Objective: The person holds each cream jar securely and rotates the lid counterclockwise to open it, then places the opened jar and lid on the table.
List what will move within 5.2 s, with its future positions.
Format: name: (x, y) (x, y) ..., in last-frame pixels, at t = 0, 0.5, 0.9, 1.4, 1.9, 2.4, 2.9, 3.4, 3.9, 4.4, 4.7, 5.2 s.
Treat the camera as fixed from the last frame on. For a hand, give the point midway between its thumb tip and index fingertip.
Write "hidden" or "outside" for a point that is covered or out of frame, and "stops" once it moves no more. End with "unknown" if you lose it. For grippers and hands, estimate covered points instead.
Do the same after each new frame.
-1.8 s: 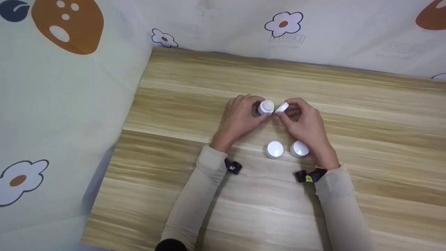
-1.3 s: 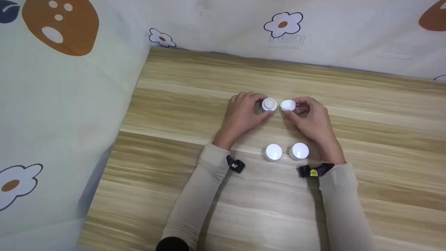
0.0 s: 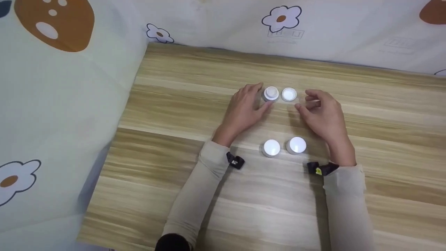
small white cream jar with lid: (271, 148) (271, 148) (271, 148) (272, 148) (272, 147) (274, 133) (272, 113) stops
left hand: (264, 95) (260, 115) (258, 131) (257, 135) (257, 135) (259, 132) (264, 117) (270, 115) stops
right hand: (298, 102) (286, 119) (272, 135) (264, 145) (265, 151) (269, 134) (268, 113) stops

